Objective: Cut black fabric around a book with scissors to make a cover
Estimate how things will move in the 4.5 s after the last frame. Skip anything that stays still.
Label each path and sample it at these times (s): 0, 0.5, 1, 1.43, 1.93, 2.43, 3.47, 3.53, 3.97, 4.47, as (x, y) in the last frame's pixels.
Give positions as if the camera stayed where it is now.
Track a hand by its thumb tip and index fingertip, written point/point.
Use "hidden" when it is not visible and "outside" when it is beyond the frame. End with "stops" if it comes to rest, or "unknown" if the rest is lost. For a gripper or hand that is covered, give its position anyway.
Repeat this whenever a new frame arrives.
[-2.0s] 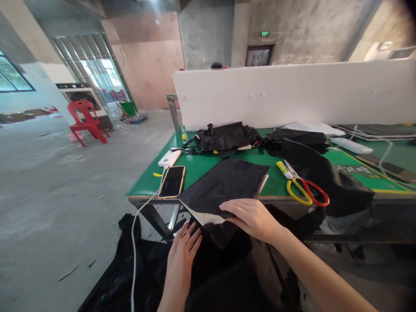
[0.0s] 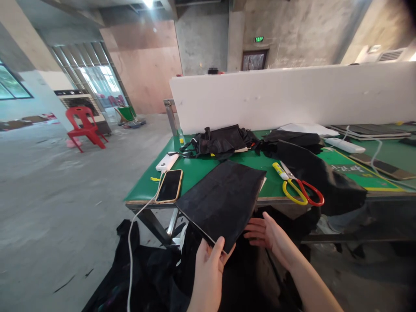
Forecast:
book covered in black fabric: (223, 199) (227, 190) (227, 189) (227, 190) (227, 189) (241, 209) (232, 198) (230, 199) (230, 198) (225, 196)
scissors with red and yellow handles: (296, 185) (296, 185) (289, 180) (286, 177) (282, 184) stops
left hand: (223, 236)/(218, 224) (245, 216)/(239, 209) (236, 228)/(231, 221) (199, 207)/(203, 205) (214, 208)/(210, 205) (245, 250)/(244, 236) (234, 261)/(231, 243) (233, 261)/(234, 243) (206, 235)/(211, 229) (212, 217)/(209, 215)
right hand: (263, 210)/(249, 221) (289, 193)/(294, 189) (287, 185)/(293, 186) (279, 181)/(287, 180) (253, 229)/(260, 250) (282, 227)/(268, 222) (243, 161)/(243, 162) (243, 159)/(243, 158) (265, 208)/(264, 222) (255, 202)/(256, 200)

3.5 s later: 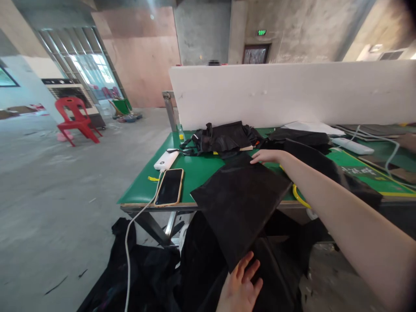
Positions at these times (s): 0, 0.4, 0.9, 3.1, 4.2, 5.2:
book covered in black fabric: (239, 205) (239, 204) (234, 202) (228, 189) stops
scissors with red and yellow handles: (298, 196) (298, 196) (298, 196) (342, 265) (309, 240) (313, 247)
left hand: (247, 281)/(246, 256) (215, 247)/(218, 238) (221, 226)/(216, 222) (268, 235)/(273, 248) (269, 237)/(274, 250) (266, 240)/(273, 254)
right hand: (252, 160)/(252, 159) (282, 218)/(280, 233) (270, 210)/(268, 206) (331, 269)/(319, 276) (302, 248)/(304, 257) (326, 259)/(301, 263)

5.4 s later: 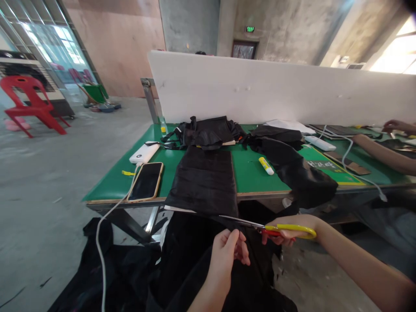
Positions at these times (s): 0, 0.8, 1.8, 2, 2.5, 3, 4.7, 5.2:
scissors with red and yellow handles: (270, 229) (255, 222) (245, 220) (244, 220) (246, 224) (237, 221) hidden (257, 226)
left hand: (240, 228)/(245, 240) (238, 230)/(243, 241) (235, 231)/(240, 242) (235, 230)/(240, 243) (234, 232)/(240, 244) (234, 232)/(240, 245) (231, 244)/(240, 249) (234, 242)/(242, 247)
right hand: (284, 238)/(267, 246) (255, 231)/(260, 237) (245, 232)/(247, 231) (240, 232)/(251, 230) (248, 239)/(244, 235) (236, 234)/(246, 230) unknown

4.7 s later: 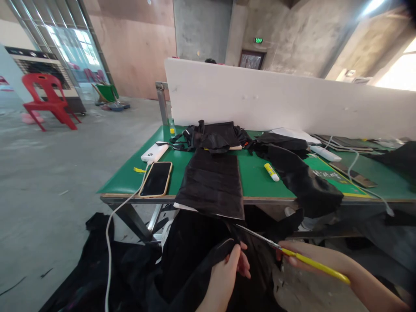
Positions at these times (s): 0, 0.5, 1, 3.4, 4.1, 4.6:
scissors with red and yellow handles: hidden (263, 228) (255, 223) (300, 257) (280, 228) (283, 228)
left hand: (238, 244)/(246, 250) (241, 242)/(248, 248) (241, 242)/(249, 249) (228, 240)/(228, 242) (239, 221)/(244, 220) (246, 224)/(248, 223)

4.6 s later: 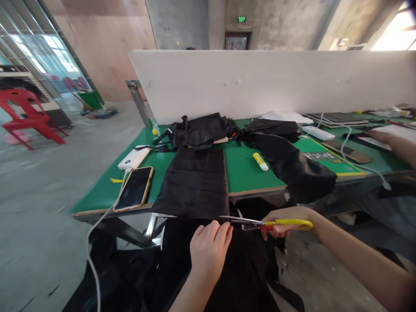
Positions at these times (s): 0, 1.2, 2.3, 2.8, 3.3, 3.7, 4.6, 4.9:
scissors with red and yellow handles: (268, 224) hidden (263, 224) (252, 221) (257, 224) (259, 224) (250, 219) (249, 219)
left hand: (227, 227)/(228, 225) (232, 251)/(235, 255) (214, 261)/(217, 264) (212, 264)/(215, 267) (208, 266)/(212, 269) (210, 266)/(212, 269) (209, 270)/(212, 273) (209, 269)/(211, 273)

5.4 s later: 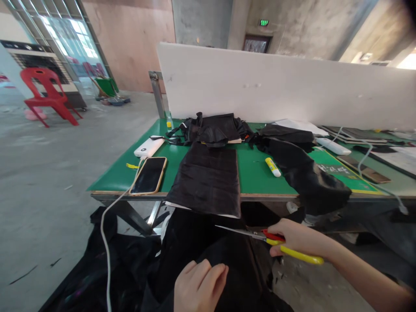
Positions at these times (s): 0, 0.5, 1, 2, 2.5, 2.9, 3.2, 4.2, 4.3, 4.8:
scissors with red and yellow handles: (273, 242) (316, 248) (293, 246) (265, 227) (267, 229) stops
right hand: (270, 256)/(282, 247) (308, 247)/(299, 242) (286, 250)/(299, 242) (265, 227)/(269, 222) (265, 227)/(272, 222) (265, 226)/(272, 222) (264, 226)/(271, 222) (274, 223)/(275, 224) (273, 223)/(275, 225) (272, 229)/(277, 227)

